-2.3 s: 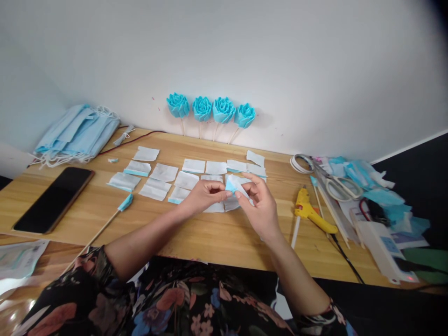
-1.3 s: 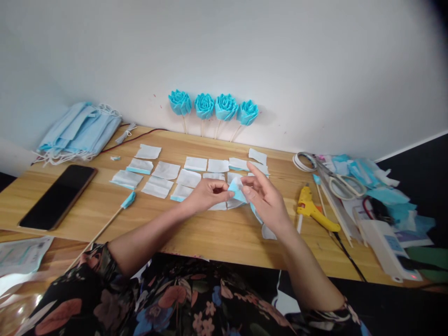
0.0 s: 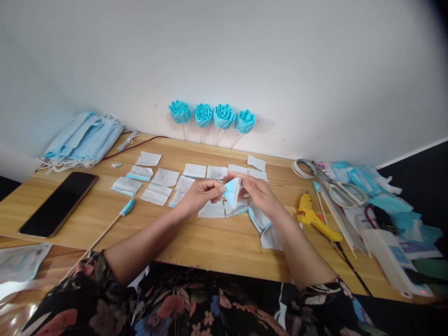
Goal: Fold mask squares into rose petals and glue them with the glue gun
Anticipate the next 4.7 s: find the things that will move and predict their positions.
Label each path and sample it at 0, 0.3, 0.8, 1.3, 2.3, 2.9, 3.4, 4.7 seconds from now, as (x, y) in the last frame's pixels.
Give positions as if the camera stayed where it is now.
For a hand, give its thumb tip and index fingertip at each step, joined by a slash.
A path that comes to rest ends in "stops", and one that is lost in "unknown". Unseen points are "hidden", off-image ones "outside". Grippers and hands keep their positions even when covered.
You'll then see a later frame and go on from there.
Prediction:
folded blue and white mask square: (232, 191) (224, 182) (231, 187) (231, 190) (233, 194) (233, 198) (226, 181) (231, 189)
left hand: (227, 187)/(219, 197) (223, 179)/(214, 191) (227, 185)/(219, 196) (232, 195)/(224, 199) (229, 193)/(223, 199) (230, 195)/(224, 200) (223, 182)/(216, 190) (228, 190)/(220, 195)
right hand: (240, 180)/(230, 183) (286, 169)/(277, 181) (233, 190)/(235, 193) (232, 194)/(241, 202) (233, 192)/(229, 175) (240, 183)/(238, 169) (249, 178)/(247, 190) (239, 184)/(232, 187)

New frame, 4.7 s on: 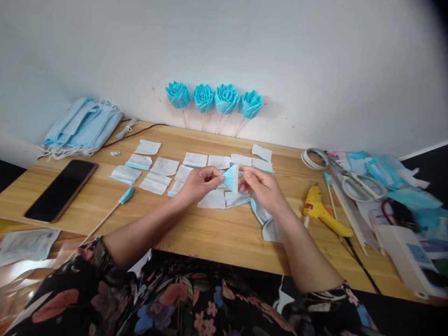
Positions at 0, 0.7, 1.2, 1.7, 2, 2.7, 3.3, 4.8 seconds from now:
right hand: (241, 173)/(233, 176) (238, 177)/(231, 173) (238, 175)/(231, 169) (242, 173)/(239, 160) (248, 167)/(242, 159) (233, 179)/(228, 178) (231, 182)/(232, 159) (242, 171)/(245, 149)

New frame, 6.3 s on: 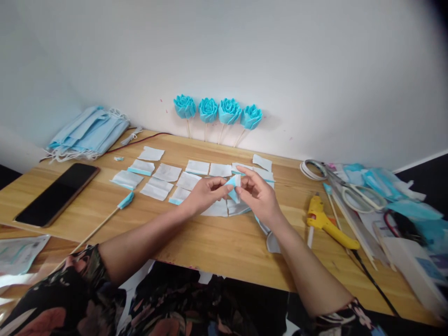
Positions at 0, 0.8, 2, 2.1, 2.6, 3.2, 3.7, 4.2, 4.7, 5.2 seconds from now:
folded blue and white mask square: (234, 187) (235, 189) (229, 186) (229, 186) (228, 184) (227, 182) (242, 202) (249, 229) (248, 221) (247, 220)
yellow hot glue gun: (320, 217) (320, 217) (320, 217) (320, 217) (322, 219) (399, 197) (343, 194) (262, 182) (256, 175) (257, 176)
left hand: (234, 188)/(228, 196) (233, 183)/(227, 197) (230, 186)/(222, 192) (230, 185)/(222, 192) (229, 184)/(221, 191) (227, 182)/(221, 190) (241, 201)/(231, 211) (251, 230)/(246, 235) (248, 221)/(243, 227) (247, 220)/(241, 227)
right hand: (236, 188)/(235, 168) (240, 184)/(241, 162) (359, 229)/(354, 204) (354, 241)/(344, 210) (339, 234)/(330, 202) (407, 194)/(369, 186) (357, 195)/(320, 183) (262, 191)/(242, 180) (308, 260)/(312, 233) outside/(393, 324)

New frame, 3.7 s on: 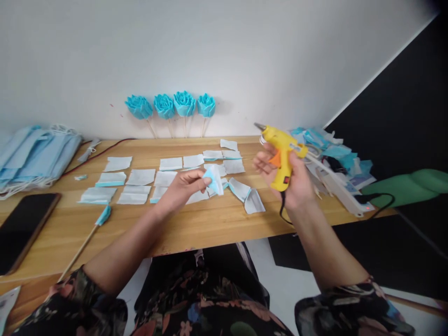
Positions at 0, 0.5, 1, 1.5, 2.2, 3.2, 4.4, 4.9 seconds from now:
folded blue and white mask square: (214, 179) (223, 198) (221, 192) (221, 192) (222, 195) (215, 180) (196, 163) (197, 164)
yellow hot glue gun: (281, 149) (224, 157) (219, 153) (220, 154) (221, 158) (231, 143) (235, 157) (235, 156)
left hand: (212, 179)/(207, 190) (224, 197)/(222, 204) (220, 192)/(219, 199) (220, 192)/(218, 199) (222, 195)/(221, 201) (215, 177)/(212, 187) (194, 158)/(192, 175) (194, 160)/(192, 175)
right hand: (289, 147)/(266, 146) (224, 164)/(209, 161) (278, 210)/(278, 190) (347, 234)/(335, 230) (314, 244)/(306, 227) (228, 148)/(217, 145) (234, 160)/(229, 171) (234, 160)/(229, 171)

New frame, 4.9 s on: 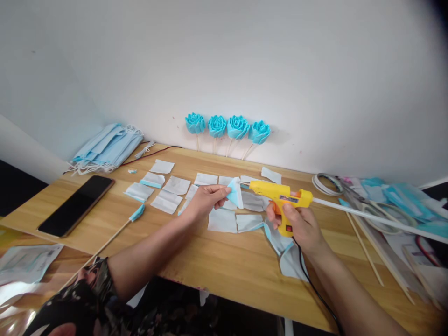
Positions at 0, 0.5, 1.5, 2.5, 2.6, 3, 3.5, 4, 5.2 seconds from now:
folded blue and white mask square: (234, 193) (235, 194) (236, 195) (234, 193) (232, 189) (229, 182) (225, 179) stops
yellow hot glue gun: (281, 197) (282, 197) (280, 197) (280, 199) (283, 197) (282, 196) (276, 199) (275, 200) (274, 202)
left hand: (233, 188)/(226, 203) (235, 189)/(226, 204) (236, 190)/(227, 204) (232, 186)/(227, 199) (229, 183)/(225, 196) (226, 181)/(225, 190) (223, 178)/(224, 185) stops
right hand: (281, 203)/(270, 212) (280, 203)/(270, 215) (278, 203)/(273, 220) (276, 205)/(267, 216) (280, 204)/(268, 213) (284, 203)/(270, 213) (277, 206)/(269, 218) (275, 207)/(271, 223) (271, 209)/(271, 227)

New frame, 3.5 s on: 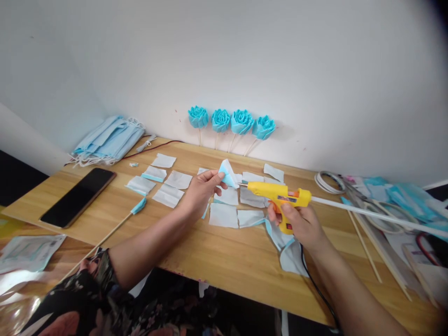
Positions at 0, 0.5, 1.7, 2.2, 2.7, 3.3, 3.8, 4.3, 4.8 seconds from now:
folded blue and white mask square: (228, 175) (228, 175) (226, 172) (227, 172) (227, 173) (234, 179) (239, 186) (255, 187) (243, 189)
yellow hot glue gun: (279, 195) (279, 196) (277, 199) (277, 199) (291, 193) (335, 211) (319, 208) stops
left hand: (226, 173)/(227, 180) (227, 174)/(227, 180) (226, 171)/(226, 177) (226, 170)/(225, 177) (227, 170)/(224, 177) (230, 177)/(227, 184) (237, 184)/(234, 193) (255, 185)/(249, 192) (242, 185)/(242, 184)
right hand: (281, 202)/(271, 214) (278, 203)/(273, 219) (274, 205)/(273, 223) (275, 206)/(273, 223) (284, 200)/(280, 209) (329, 216)/(330, 193) (335, 203)/(332, 186) (275, 184)/(270, 176) (256, 195)/(253, 193)

